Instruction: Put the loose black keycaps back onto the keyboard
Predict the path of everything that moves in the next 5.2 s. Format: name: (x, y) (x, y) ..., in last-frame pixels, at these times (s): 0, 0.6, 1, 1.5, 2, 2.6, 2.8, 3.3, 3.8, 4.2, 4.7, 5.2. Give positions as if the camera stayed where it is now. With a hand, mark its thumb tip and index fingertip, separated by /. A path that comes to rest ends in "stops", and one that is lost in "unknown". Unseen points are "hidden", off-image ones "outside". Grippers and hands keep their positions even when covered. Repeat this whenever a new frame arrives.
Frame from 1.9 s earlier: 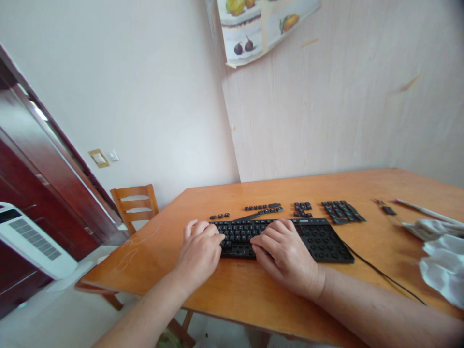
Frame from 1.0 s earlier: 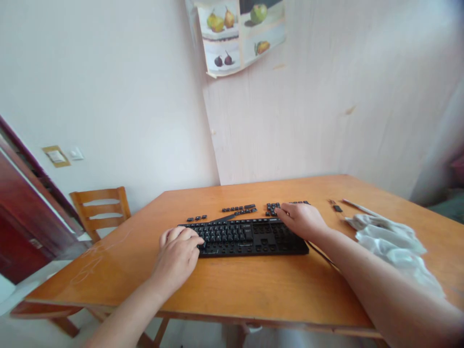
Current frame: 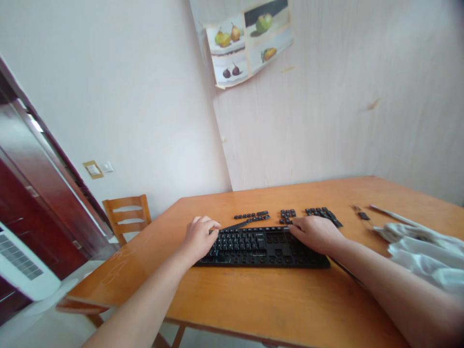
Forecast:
small black keycap: (236, 217) (236, 217) (237, 216) (233, 215) (217, 240) (214, 250) stops
left hand: (216, 230)/(221, 230) (235, 218)/(235, 215) (235, 218)/(236, 217) (232, 218)/(231, 216) (219, 246)/(219, 243) (218, 256)/(220, 253) stops

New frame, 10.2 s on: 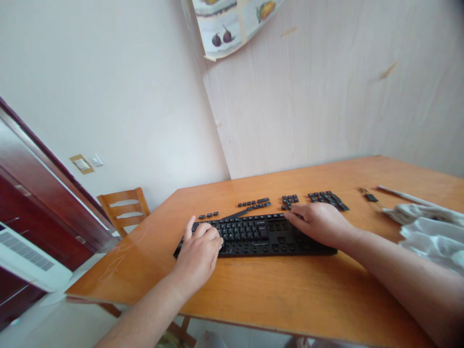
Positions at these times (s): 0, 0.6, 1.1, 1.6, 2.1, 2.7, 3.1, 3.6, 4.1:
small black keycap: (240, 205) (240, 205) (240, 205) (240, 205) (240, 205) (240, 205) (239, 204) (238, 203) (225, 220)
left hand: (219, 245)/(224, 251) (230, 255)/(229, 247) (225, 253)/(222, 245) (228, 255)/(224, 249) (223, 251)/(220, 248) (226, 205)/(226, 205) (238, 206)/(238, 202) (237, 205)/(237, 205) (225, 223)/(226, 222)
right hand: (287, 214)/(299, 222) (288, 215)/(302, 222) (288, 212)/(300, 220) (302, 196)/(309, 206) (301, 206)/(308, 212) stops

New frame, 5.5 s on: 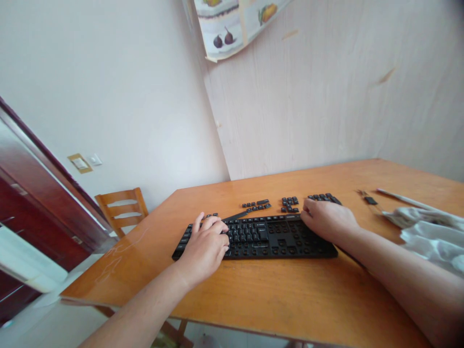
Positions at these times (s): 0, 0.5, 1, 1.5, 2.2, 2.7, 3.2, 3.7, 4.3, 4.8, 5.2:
small black keycap: (244, 205) (244, 205) (244, 205) (244, 205) (244, 203) (228, 223) (229, 243) (230, 243) (231, 245) (229, 245) hidden
left hand: (225, 247)/(227, 253) (213, 247)/(226, 249) (219, 239)/(225, 238) (235, 206)/(236, 206) (241, 206)/(241, 205) (229, 225)/(228, 225) (229, 245)/(232, 245) (231, 245)/(232, 248) (231, 246)/(234, 252) (225, 242)/(232, 246) (223, 248)/(232, 251)

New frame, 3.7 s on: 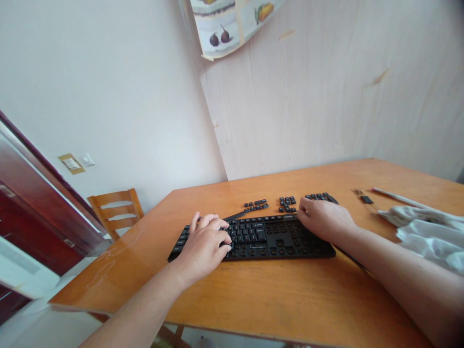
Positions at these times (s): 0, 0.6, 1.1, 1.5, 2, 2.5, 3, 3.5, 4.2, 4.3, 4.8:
small black keycap: (246, 205) (246, 205) (246, 205) (246, 205) (246, 205) (246, 204) (243, 202) (233, 233) (234, 244) stops
left hand: (228, 247)/(230, 249) (228, 247)/(231, 254) (222, 244)/(229, 248) (220, 250)/(230, 253) (233, 209)/(235, 210) (244, 206)/(244, 204) (242, 203)/(241, 203) (232, 235)/(233, 235) (233, 246)/(237, 248) (233, 247)/(237, 249) (235, 247)/(239, 253)

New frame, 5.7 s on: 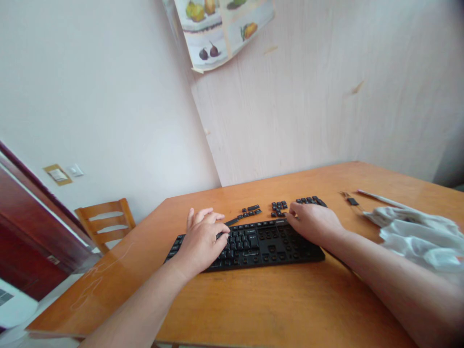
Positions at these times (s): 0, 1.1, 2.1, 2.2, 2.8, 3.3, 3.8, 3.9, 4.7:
small black keycap: (244, 210) (241, 208) (232, 252) (233, 251) (236, 255) (236, 255) hidden hidden hidden
left hand: (225, 237)/(230, 236) (240, 209)/(240, 210) (233, 254)/(235, 255) (233, 254)/(236, 256) (235, 254)/(239, 260) (235, 254)/(241, 259) (232, 252)/(238, 255) (227, 251)/(236, 250) (205, 239)/(208, 233)

